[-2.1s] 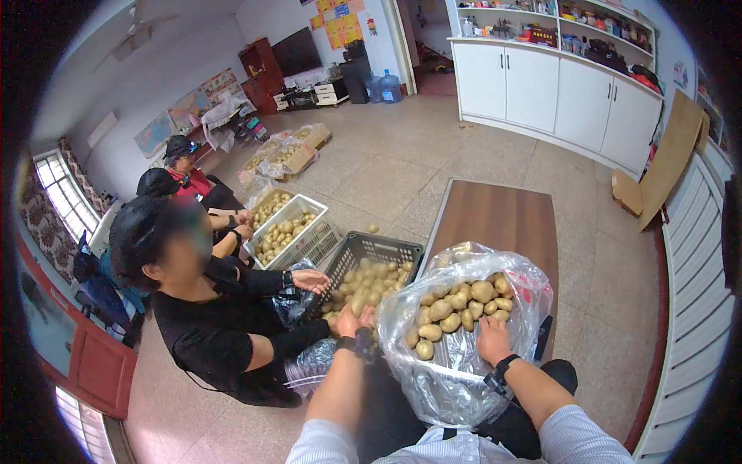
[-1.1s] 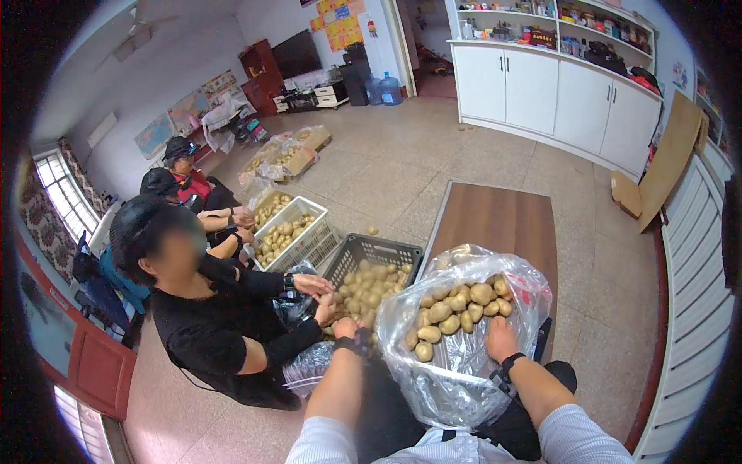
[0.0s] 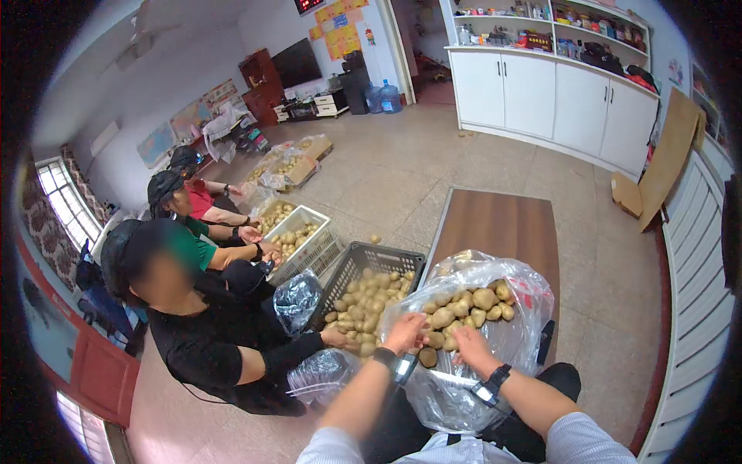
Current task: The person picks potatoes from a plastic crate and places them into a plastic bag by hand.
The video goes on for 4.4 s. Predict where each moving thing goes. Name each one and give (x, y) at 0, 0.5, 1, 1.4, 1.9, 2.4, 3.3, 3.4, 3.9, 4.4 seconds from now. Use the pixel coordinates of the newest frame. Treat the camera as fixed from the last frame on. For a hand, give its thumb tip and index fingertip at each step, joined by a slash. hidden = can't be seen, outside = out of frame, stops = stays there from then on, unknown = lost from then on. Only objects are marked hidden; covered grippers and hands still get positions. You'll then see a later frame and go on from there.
yellow-brown potato: (453, 332) (433, 335) (414, 322) (392, 311) (359, 319) hidden hidden hidden hidden hidden
yellow-brown potato: hidden hidden hidden hidden hidden hidden hidden hidden (462, 338) (422, 328)
left hand: (423, 316)/(425, 319) (437, 335)/(435, 328) (417, 333)/(413, 313) (383, 305)/(388, 302) (353, 315)/(361, 317) (357, 322)/(359, 323) (403, 312)/(407, 313) (405, 313)/(408, 314) (414, 317)/(415, 322) (418, 314)/(425, 320)
right hand: (454, 331)/(455, 335) (441, 327)/(441, 327) (456, 352)/(458, 342) (464, 348)/(465, 334) (456, 344)/(446, 327) (458, 342)/(452, 329) (467, 363)/(462, 355) (467, 365)/(461, 356) (456, 346)/(461, 334) (432, 325)/(430, 325)

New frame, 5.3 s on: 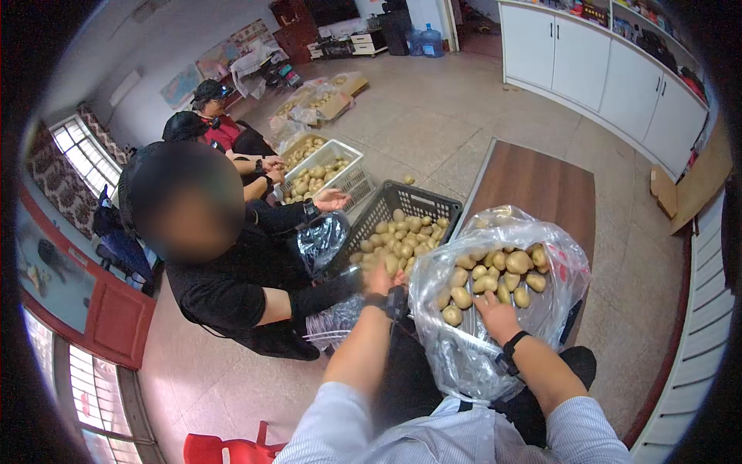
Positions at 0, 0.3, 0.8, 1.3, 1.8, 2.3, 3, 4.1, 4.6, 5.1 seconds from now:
yellow-brown potato: hidden hidden hidden (494, 320) (482, 289) (464, 285) (391, 261) hidden hidden hidden
yellow-brown potato: (522, 297) (522, 297) (522, 297) (522, 297) (522, 297) (522, 297) hidden (501, 292) (465, 283) (397, 259)
left hand: (382, 257)/(389, 259) (386, 261)/(392, 263) (395, 275)/(389, 272) (384, 259)/(386, 258) (453, 266)/(452, 264) (461, 270)/(466, 279) (379, 255)/(386, 257) (431, 253)/(433, 254) (465, 272)/(469, 278) (389, 252)/(393, 252)
right hand: (486, 312)/(479, 301) (493, 318)/(485, 307) (494, 328)/(491, 311) (493, 330)/(497, 314) (477, 297)/(479, 290) (473, 290)/(474, 289) (515, 312)/(520, 293) (497, 296)/(507, 287) (476, 286)/(479, 279) (501, 304)/(504, 285)

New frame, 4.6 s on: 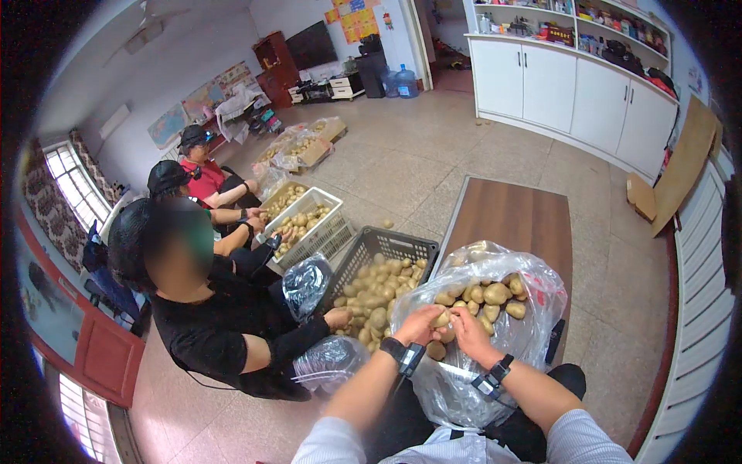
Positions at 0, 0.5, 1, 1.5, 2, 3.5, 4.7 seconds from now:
yellow-brown potato: (442, 318) (377, 301) hidden hidden hidden hidden hidden
left hand: (441, 308)/(446, 313) (368, 295)/(373, 294) (381, 308)/(367, 313) (374, 311)/(373, 307) (362, 300)/(368, 299) (377, 295)/(372, 293) (522, 376)/(527, 363)
right hand: (453, 320)/(455, 313) (481, 335)/(482, 316) (487, 341)/(483, 332) (487, 345)/(490, 329) (477, 344)/(484, 328) (477, 315)/(472, 322) (488, 326)/(496, 317)

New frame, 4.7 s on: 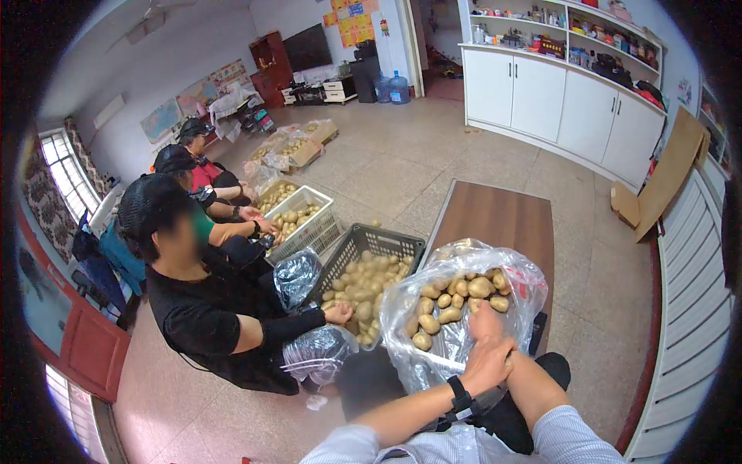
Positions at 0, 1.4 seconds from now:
right hand: (473, 315)/(481, 308) (486, 308)/(487, 306)

